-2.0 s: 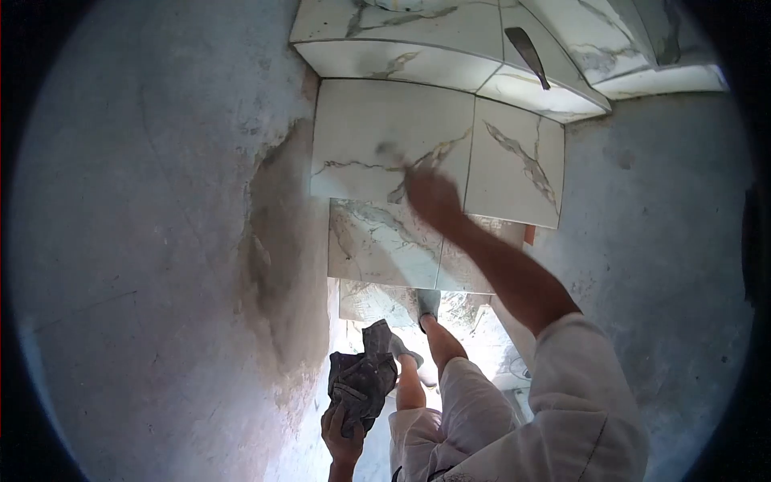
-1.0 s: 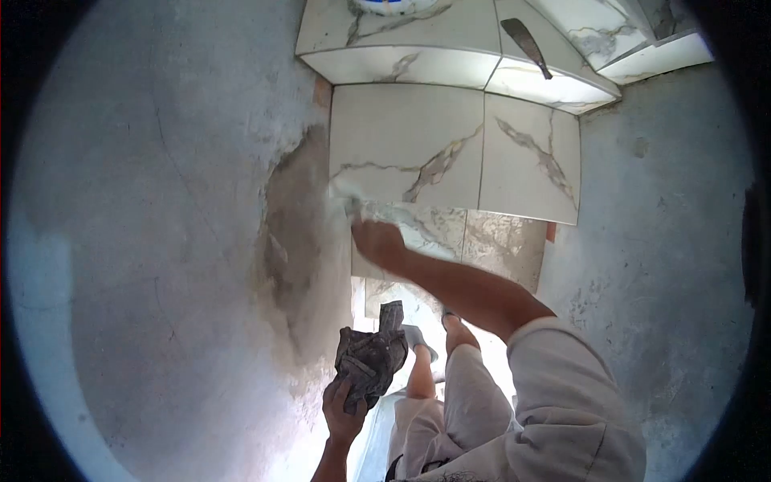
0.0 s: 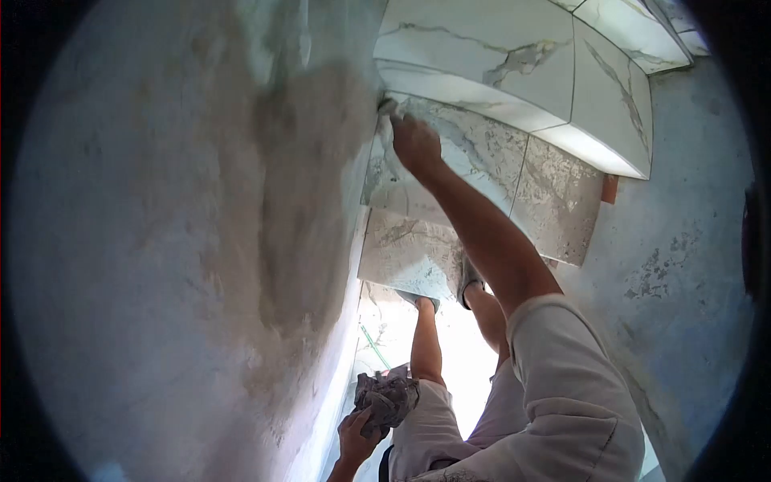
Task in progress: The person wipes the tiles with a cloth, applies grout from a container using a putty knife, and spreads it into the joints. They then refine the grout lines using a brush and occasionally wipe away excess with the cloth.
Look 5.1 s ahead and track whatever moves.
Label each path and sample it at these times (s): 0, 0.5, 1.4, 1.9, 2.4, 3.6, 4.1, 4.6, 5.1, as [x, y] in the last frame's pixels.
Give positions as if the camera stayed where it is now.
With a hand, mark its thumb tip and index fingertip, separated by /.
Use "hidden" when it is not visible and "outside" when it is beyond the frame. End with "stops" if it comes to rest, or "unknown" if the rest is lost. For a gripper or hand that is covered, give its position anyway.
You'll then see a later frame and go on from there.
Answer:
paintbrush with red handle: [392, 113] [393, 104] [374, 192] [375, 247] [468, 118] [515, 134] [541, 141] [581, 172] [608, 179]
dark gray cloth: [385, 400] [380, 392] [380, 383] [380, 381] [386, 377] [410, 322] [416, 328] [431, 238] [497, 45]
left hand: [378, 426]/[370, 407] [371, 424]/[364, 408] [374, 414]/[369, 397] [371, 412]/[366, 395] [373, 412]/[369, 392] [387, 356]/[386, 333] [395, 356]/[394, 330] [404, 240]/[392, 203] [515, 38]/[511, 10]
right hand: [397, 122]/[394, 114] [403, 114]/[404, 106] [382, 216]/[375, 195] [383, 256]/[379, 245] [483, 138]/[478, 123] [535, 148]/[528, 148] [556, 160]/[549, 151] [588, 182]/[586, 176] [606, 197]/[607, 191]

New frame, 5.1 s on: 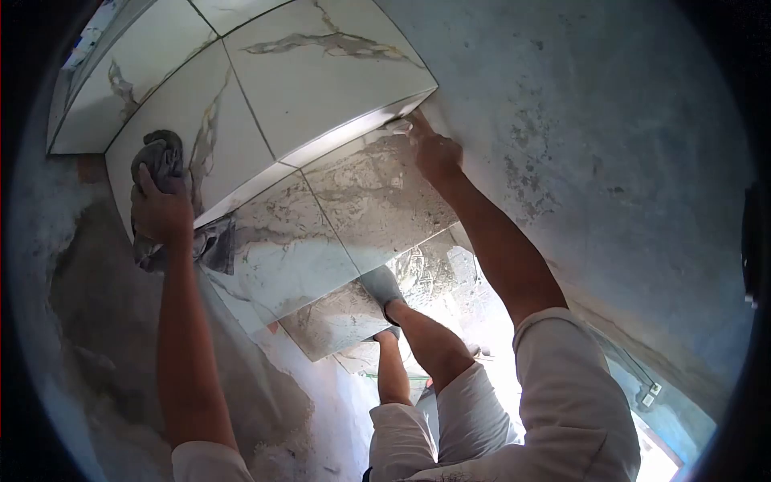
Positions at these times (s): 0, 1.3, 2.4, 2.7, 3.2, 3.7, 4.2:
paintbrush with red handle: [404, 125] [427, 119] [457, 214] [431, 166] [443, 183] [436, 200] [402, 134]
left hand: [172, 170]/[147, 159] [187, 174]/[162, 160] stops
right hand: [416, 145]/[415, 135] [420, 151]/[428, 134] [456, 234]/[459, 214] [440, 185]/[438, 166] [447, 214]/[449, 190] [423, 226]/[434, 197] [381, 141]/[376, 134]

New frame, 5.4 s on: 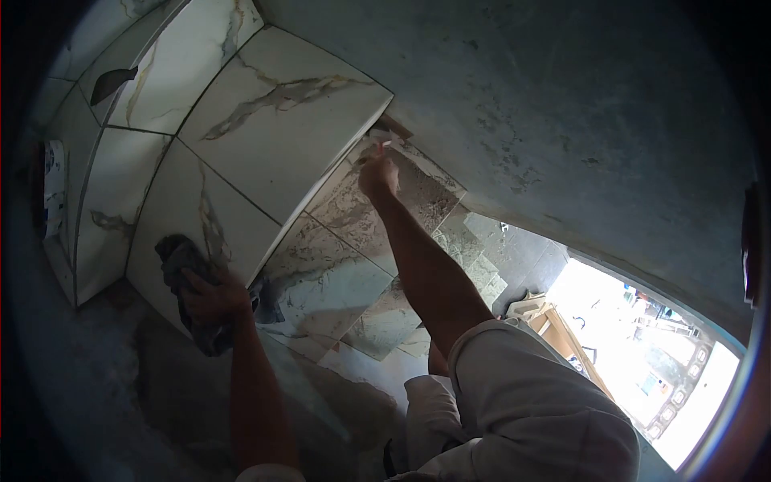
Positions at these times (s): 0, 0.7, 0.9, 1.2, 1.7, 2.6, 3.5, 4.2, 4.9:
paintbrush with red handle: [381, 141] [404, 150] [465, 208] [386, 143] [410, 169] [485, 220] [359, 168] [414, 218] [415, 241]
dark gray cloth: [199, 289] [198, 290] [198, 290] [198, 290] [199, 294] [201, 297] [204, 297] [203, 302] [203, 314]
right hand: [370, 156]/[360, 159] [402, 175]/[391, 174] [453, 221]/[442, 213] [391, 162]/[391, 146] [424, 178]/[420, 169] [492, 222]/[490, 213] [382, 177]/[381, 168] [438, 230]/[431, 219] [425, 246]/[427, 239]

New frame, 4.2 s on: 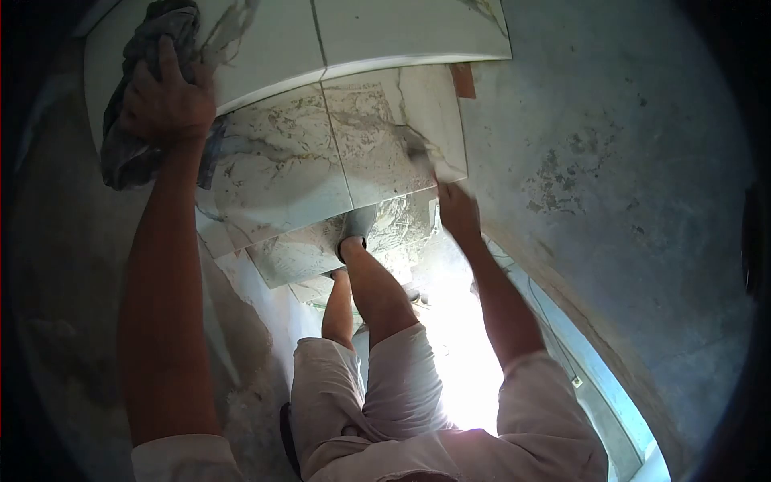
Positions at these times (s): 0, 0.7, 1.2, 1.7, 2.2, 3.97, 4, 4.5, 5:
paintbrush with red handle: [425, 165] [419, 187] [411, 180] [326, 119] [334, 163] [302, 120] [303, 129] [409, 88] [460, 94]
dark gray cloth: [151, 99] [138, 116] [134, 137] [130, 153] [132, 161] [153, 117] [154, 118] [157, 100] [157, 94]
left hand: [194, 58]/[173, 34] [195, 59]/[174, 35] [193, 66]/[161, 46] [190, 62]/[156, 44] [191, 67]/[158, 46] [190, 60]/[169, 36] stops
right hand: [441, 192]/[440, 177] [429, 198]/[430, 192] [423, 201]/[418, 184] [346, 140]/[337, 122] [352, 190]/[342, 168] [331, 137]/[335, 121] [325, 143]/[325, 127] [429, 105]/[421, 93] [463, 115]/[464, 105]

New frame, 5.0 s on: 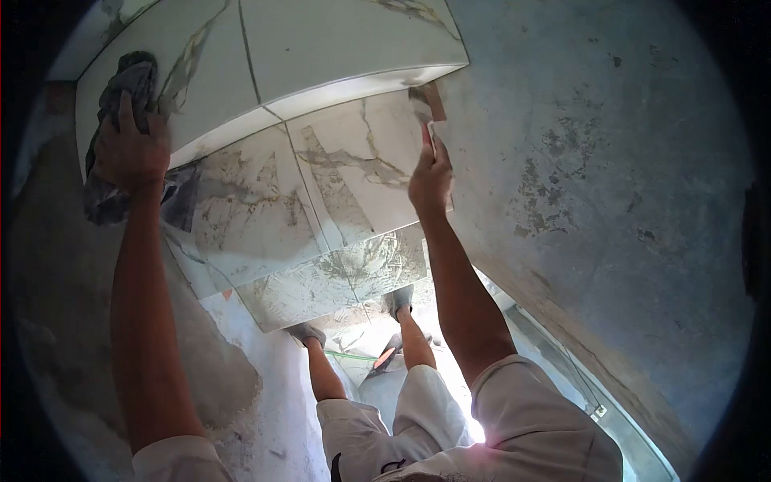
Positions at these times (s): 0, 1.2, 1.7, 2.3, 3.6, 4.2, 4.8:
paintbrush with red handle: [423, 116] [455, 244] [461, 246] [456, 246] [352, 230] [383, 268] [333, 130]
dark gray cloth: [124, 142] [123, 136] [124, 142] [123, 143] [114, 188] [120, 167] [116, 171]
right hand: [428, 138]/[431, 127] [442, 251]/[450, 235] [469, 261]/[464, 233] [459, 260]/[456, 229] [366, 260]/[362, 238] [390, 286]/[389, 282] [342, 171]/[339, 154]

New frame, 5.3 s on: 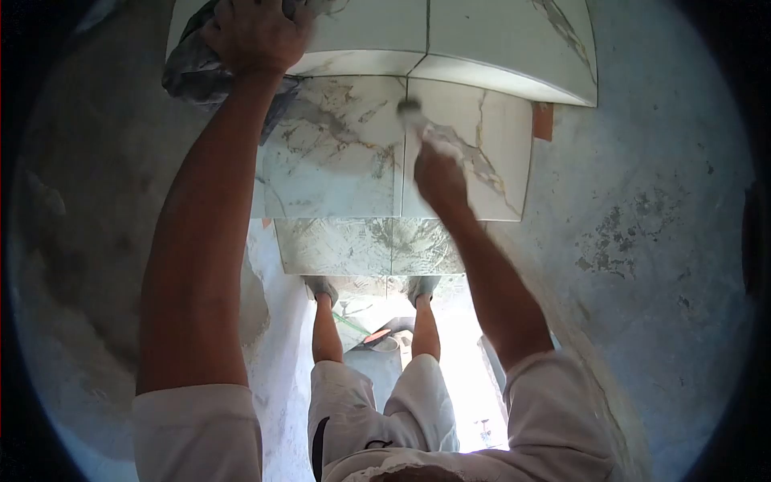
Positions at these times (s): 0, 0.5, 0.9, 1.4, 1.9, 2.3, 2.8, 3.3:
paintbrush with red handle: [417, 124] [395, 123] [486, 12] outside outside outside outside outside
dark gray cloth: [212, 58] [206, 66] [227, 16] [267, 111] [422, 128] [276, 125] [253, 220] [269, 150]
left hand: [299, 1]/outside [301, 0]/outside [302, 0]/outside [323, 197]/[275, 163] [491, 142]/[504, 124] [323, 112]/[309, 84] [268, 219]/[247, 214] [275, 116]/[267, 91]
right hand: [419, 167]/[419, 146] [391, 169]/[396, 169] [488, 65]/[494, 51] outside outside outside stops

